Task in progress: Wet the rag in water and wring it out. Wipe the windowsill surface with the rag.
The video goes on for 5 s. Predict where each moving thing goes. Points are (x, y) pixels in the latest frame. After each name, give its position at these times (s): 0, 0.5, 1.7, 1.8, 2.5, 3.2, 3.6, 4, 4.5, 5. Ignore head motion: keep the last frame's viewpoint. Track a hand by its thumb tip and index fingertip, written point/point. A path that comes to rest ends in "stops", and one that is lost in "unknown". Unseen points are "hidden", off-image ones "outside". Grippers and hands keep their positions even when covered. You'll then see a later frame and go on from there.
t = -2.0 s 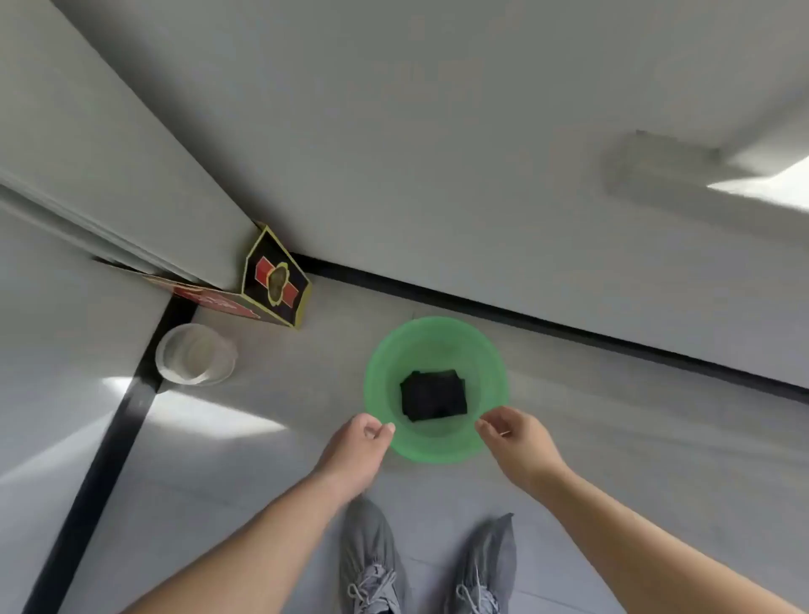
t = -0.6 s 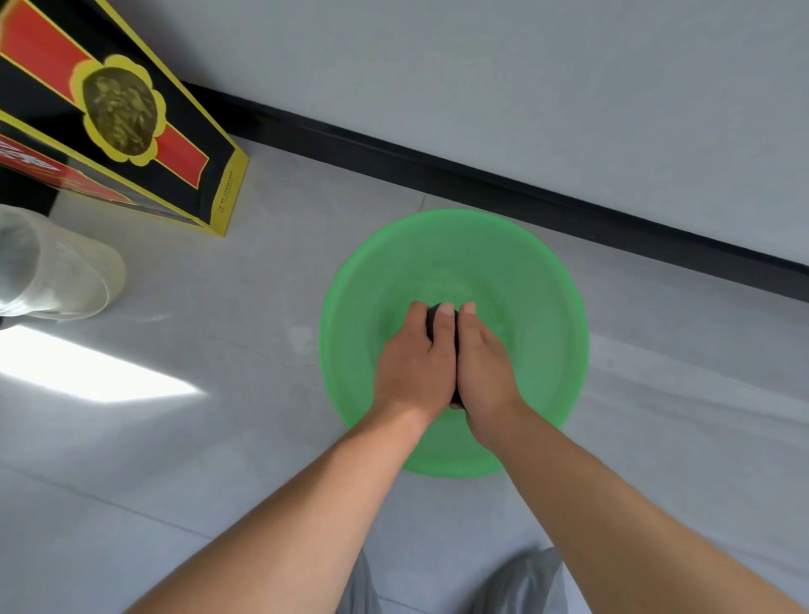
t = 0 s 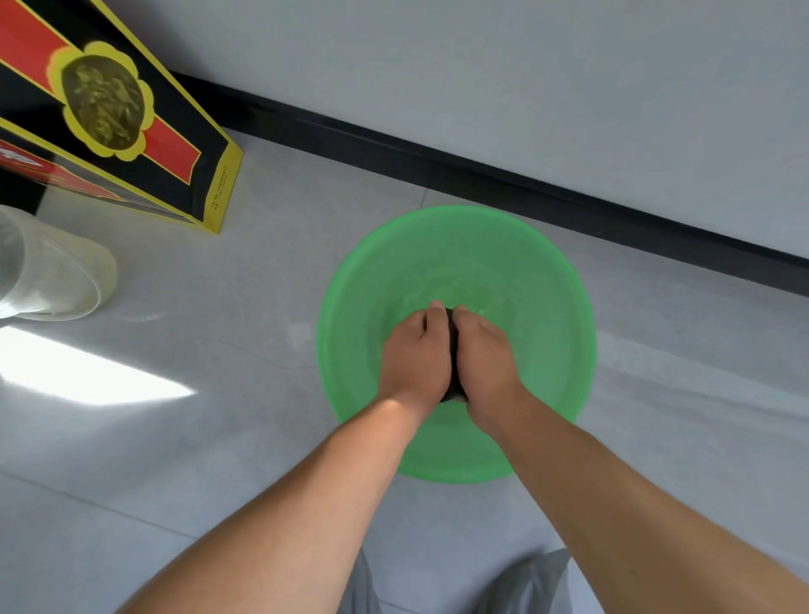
dark gray rag: (454, 354) (456, 328) (445, 351) (442, 348) (466, 348) hidden hidden hidden hidden hidden
left hand: (438, 301)/(452, 336) (445, 304)/(458, 289) (421, 314)/(425, 338) (431, 297)/(423, 311) (466, 254)/(445, 297) unknown
right hand: (452, 312)/(439, 330) (465, 307)/(446, 306) (449, 321)/(466, 347) (444, 312)/(433, 322) (499, 274)/(515, 251) unknown

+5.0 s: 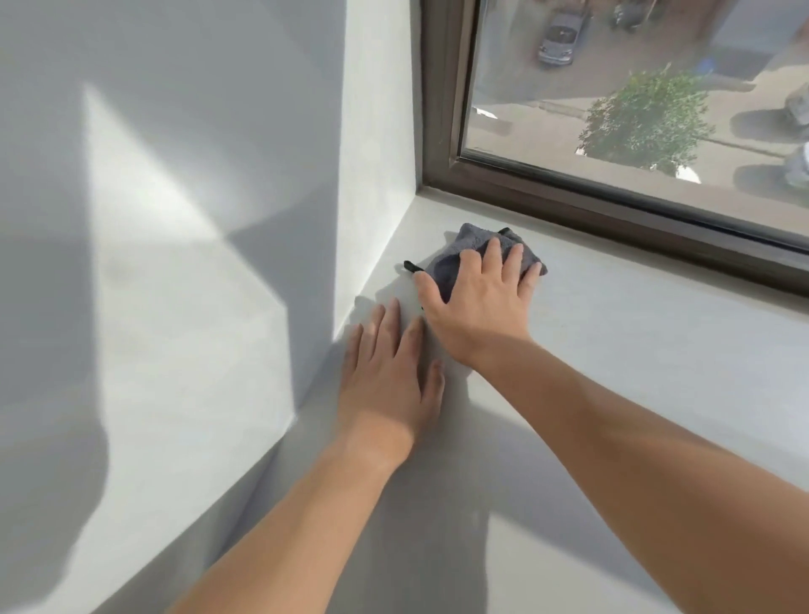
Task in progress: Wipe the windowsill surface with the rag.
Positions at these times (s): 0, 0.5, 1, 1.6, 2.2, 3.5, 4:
dark gray rag: (478, 263) (473, 242) (513, 252) (431, 260) (447, 300) (396, 357) (395, 387)
left hand: (435, 352)/(416, 305) (443, 369)/(414, 317) (421, 392)/(403, 351) (414, 433)/(382, 369) (385, 480)/(370, 420) (365, 546)/(348, 469) outside/(343, 521)
right hand: (426, 275)/(464, 261) (431, 259)/(455, 223) (472, 266)/(500, 232) (398, 288)/(411, 244) (410, 328)/(427, 277) (350, 391)/(372, 331) (350, 425)/(370, 360)

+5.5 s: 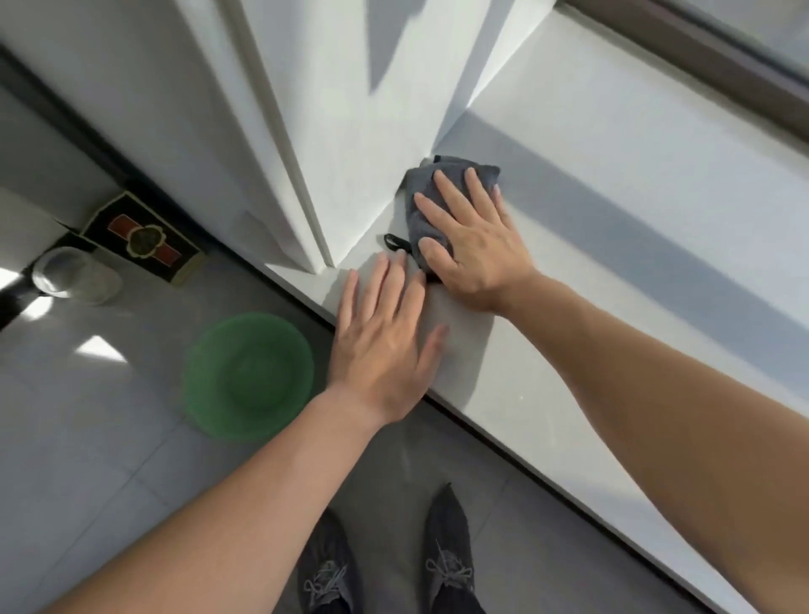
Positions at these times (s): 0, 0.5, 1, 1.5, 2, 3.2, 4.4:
dark gray rag: (450, 206) (488, 193) (441, 242) (437, 255) (471, 328) (785, 149) (692, 156)
left hand: (442, 319)/(416, 268) (513, 350)/(457, 313) (585, 397)/(528, 363) (605, 419)/(542, 381) (630, 446)/(551, 402) (614, 219)/(588, 178) (580, 226)/(566, 193)
right hand: (427, 241)/(421, 198) (473, 223)/(453, 184) (433, 285)/(397, 240) (435, 295)/(397, 255) (486, 358)/(431, 332) (749, 152)/(765, 135) (650, 153)/(672, 133)

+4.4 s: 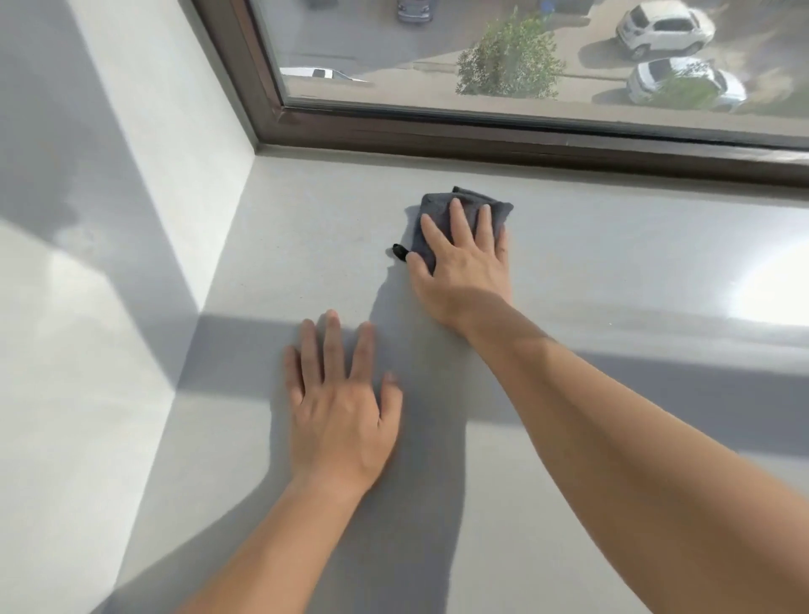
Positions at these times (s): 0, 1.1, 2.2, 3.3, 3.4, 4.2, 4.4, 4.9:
dark gray rag: (458, 232) (392, 313) (439, 339) (524, 406) (549, 409) (380, 545) (524, 554) (675, 589)
left hand: (384, 374)/(359, 331) (333, 442)/(310, 376) (329, 439)/(318, 375) (326, 502)/(324, 432) (324, 506)/(324, 430) (296, 532)/(310, 450) (304, 540)/(308, 454) (377, 545)/(361, 461)
right hand: (415, 251)/(430, 214) (361, 345)/(370, 297) (407, 375)/(418, 324) (476, 440)/(496, 384) (495, 432)/(524, 382) outside/(359, 535) (472, 597)/(497, 524) outside/(632, 547)

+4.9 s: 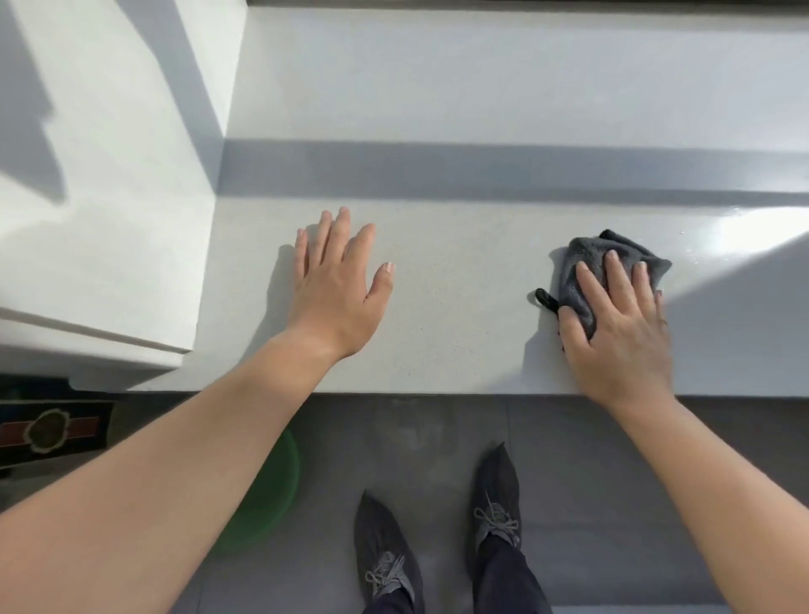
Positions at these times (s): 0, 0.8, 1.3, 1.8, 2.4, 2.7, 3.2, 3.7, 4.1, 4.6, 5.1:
dark gray rag: (605, 280) (496, 178) (539, 149) (487, 99) (477, 49) (561, 29) (603, 33) (605, 42) (629, 49) (597, 98) (598, 148)
left hand: (384, 262)/(366, 224) (435, 243)/(418, 203) (473, 191)/(448, 150) (473, 194)/(450, 160) (463, 151)/(442, 114) (464, 153)/(444, 111) (466, 148)/(444, 112) (518, 176)/(490, 147) (514, 173)/(484, 142) (513, 162)/(484, 131) (514, 162)/(490, 128)
right hand: (563, 311)/(578, 271) (475, 217)/(468, 177) (515, 184)/(512, 148) (469, 138)/(460, 104) (457, 76)/(450, 46) (527, 46)/(536, 22) (568, 50)/(575, 26) (574, 65)/(577, 36) (594, 73)/(600, 44) (571, 127)/(570, 94) (584, 190)/(571, 155)

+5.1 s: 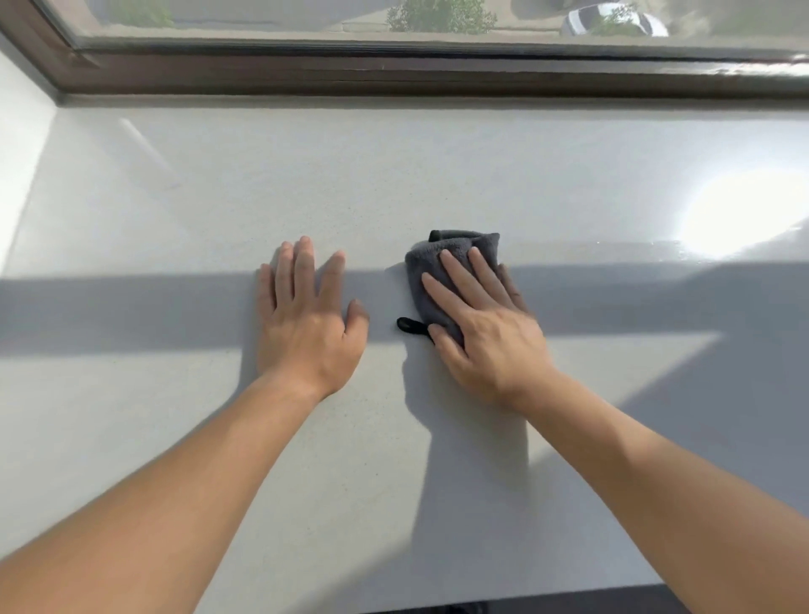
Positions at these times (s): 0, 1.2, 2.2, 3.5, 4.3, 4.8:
dark gray rag: (450, 279) (485, 456) (553, 372) (518, 170) (624, 124) (594, 158)
left hand: (352, 302)/(334, 254) (381, 430)/(363, 375) (472, 358)/(458, 310) (481, 251)/(459, 205) (480, 253)/(454, 206) (519, 253)/(489, 217)
right hand: (434, 329)/(427, 281) (456, 513)/(461, 441) (542, 426)/(527, 368) (502, 205)/(488, 167) (593, 144)/(596, 113) (570, 186)/(564, 150)

